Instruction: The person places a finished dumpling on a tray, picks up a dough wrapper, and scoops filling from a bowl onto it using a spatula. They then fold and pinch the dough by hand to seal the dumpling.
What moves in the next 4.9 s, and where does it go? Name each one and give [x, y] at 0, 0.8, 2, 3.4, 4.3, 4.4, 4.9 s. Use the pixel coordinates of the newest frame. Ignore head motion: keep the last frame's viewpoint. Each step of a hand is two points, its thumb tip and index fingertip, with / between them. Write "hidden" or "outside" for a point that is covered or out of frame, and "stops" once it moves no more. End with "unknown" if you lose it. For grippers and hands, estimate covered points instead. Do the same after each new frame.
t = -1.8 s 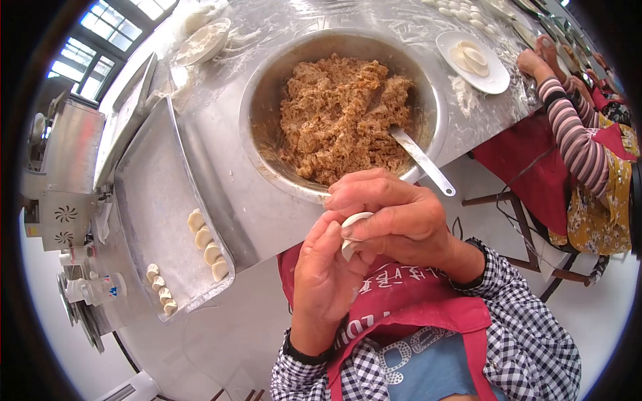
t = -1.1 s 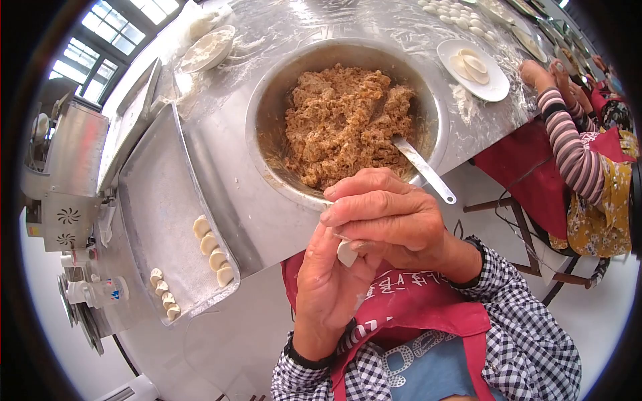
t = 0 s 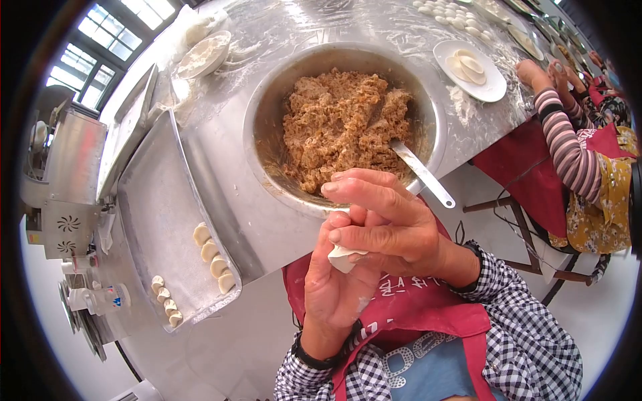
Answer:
sealed white dumpling: [347, 255] [353, 245] [374, 246] hidden [373, 249] [376, 248] [364, 254]
left hand: [318, 231]/[341, 206] [322, 235]/[344, 213] [334, 227]/[384, 217] [347, 231]/[395, 225] [320, 234]/[371, 215] [332, 228]/[374, 212] [326, 231]/[367, 212]
right hand: [345, 254]/[335, 227] [352, 262]/[343, 236] [371, 266]/[376, 251] [379, 273]/[380, 256] [373, 263]/[370, 253] [371, 254]/[370, 242] [364, 258]/[359, 228]

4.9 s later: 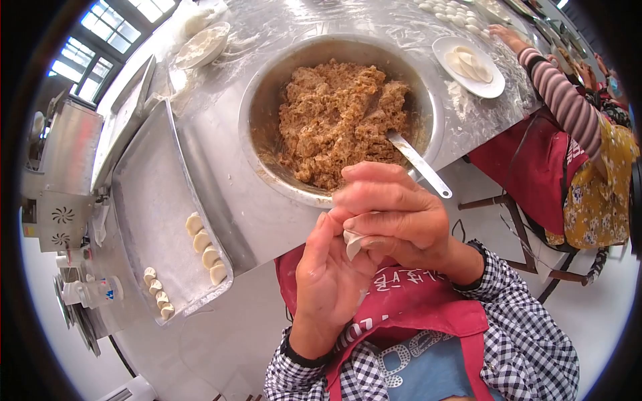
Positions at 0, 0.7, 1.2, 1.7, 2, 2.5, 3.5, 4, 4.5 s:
sealed white dumpling: [359, 242] [353, 237] [337, 237] [162, 227] [188, 200] [195, 204] [186, 205] stops
left hand: [320, 217]/[363, 197] [307, 217]/[343, 195] [298, 233]/[322, 206] [158, 230]/[159, 217] [180, 203]/[183, 194] [185, 204]/[187, 197] unknown
right hand: [359, 245]/[354, 212] [348, 258]/[343, 215] [331, 256]/[322, 229] [368, 287]/[359, 268] [487, 184]/[491, 134] [490, 101]/[486, 81] unknown

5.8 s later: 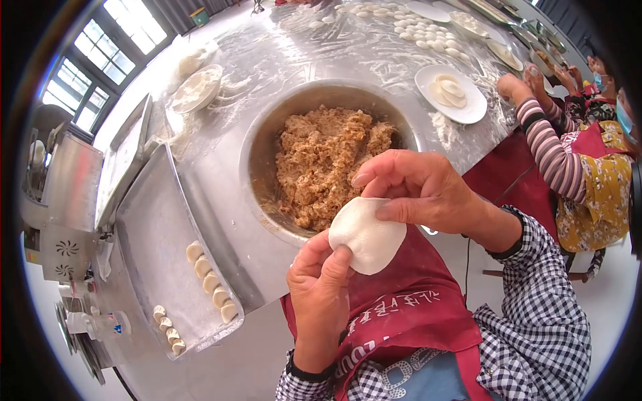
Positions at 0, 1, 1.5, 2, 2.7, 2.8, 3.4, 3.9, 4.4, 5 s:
round dough wrapper: [367, 235] [358, 247] [346, 256] [340, 272] [329, 278] [331, 276] [326, 274] [327, 276] [326, 275] [340, 270]
flat metal spatula: [429, 230] [429, 230] [429, 230] [404, 181] [403, 175] [402, 184] [389, 188] [399, 196] [382, 192] [385, 236]
left hand: [341, 250]/[341, 226] [321, 247]/[343, 225] [343, 251]/[336, 230] [337, 269]/[331, 252] [325, 274]/[317, 260] [325, 273]/[318, 258] [304, 267]/[313, 255] [305, 269]/[315, 257] [305, 269]/[314, 257] [312, 261]/[333, 244]
right hand: [378, 215]/[357, 178] [414, 188]/[406, 169] [424, 185]/[417, 173] [407, 193]/[401, 185] [407, 186]/[407, 178] [408, 195]/[407, 186] [397, 186]/[392, 182] [410, 198]/[405, 192] [397, 193]/[392, 186] [408, 238]/[405, 230]

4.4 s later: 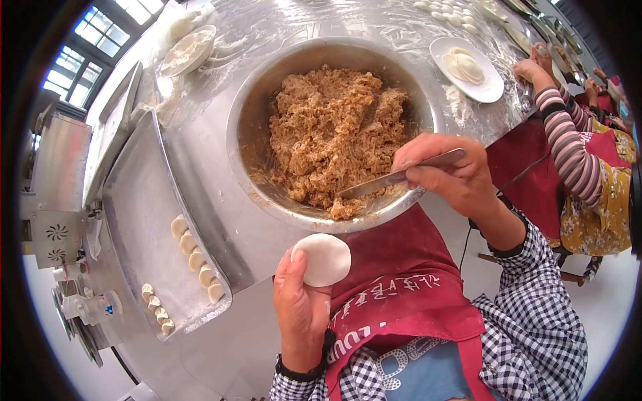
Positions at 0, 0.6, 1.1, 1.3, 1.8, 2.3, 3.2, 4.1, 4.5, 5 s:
round dough wrapper: [321, 260] [337, 254] [329, 253] [329, 253] [331, 254] [326, 257] [326, 263] [335, 263] [348, 258] [362, 261]
flat metal spatula: [400, 174] [402, 231] [385, 263] [402, 205] [389, 229] [369, 264] [394, 259] [434, 163] stops
left hand: [297, 253]/[308, 238] [306, 244]/[330, 224] [299, 247]/[322, 226] [297, 246]/[317, 224] [300, 245]/[321, 224] [293, 251]/[318, 229] [287, 257]/[312, 238] [299, 250]/[318, 236] [318, 249]/[341, 223] [375, 276]/[362, 228]
right hand: [412, 173]/[406, 164] [421, 230]/[420, 221] [416, 276]/[415, 271] [419, 216]/[418, 207] [422, 232]/[418, 224] [404, 289]/[403, 281] [420, 256]/[414, 251] [438, 168]/[435, 158] [418, 250]/[418, 235] [374, 272]/[379, 258]

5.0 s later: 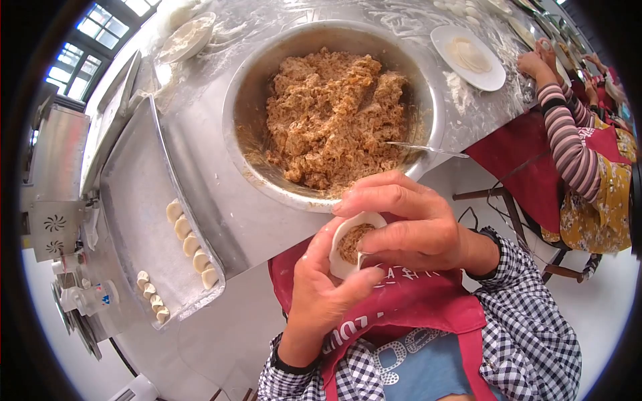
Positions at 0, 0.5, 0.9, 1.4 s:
round dough wrapper: [356, 245] [335, 243] [339, 238] [339, 234]
left hand: [370, 260]/[357, 211] [352, 249]/[345, 220] [357, 243]/[345, 212] [361, 238]/[341, 199]
right hand: [369, 256]/[374, 241] [372, 234]/[378, 212] [359, 238]/[367, 219] [355, 231]/[363, 203]

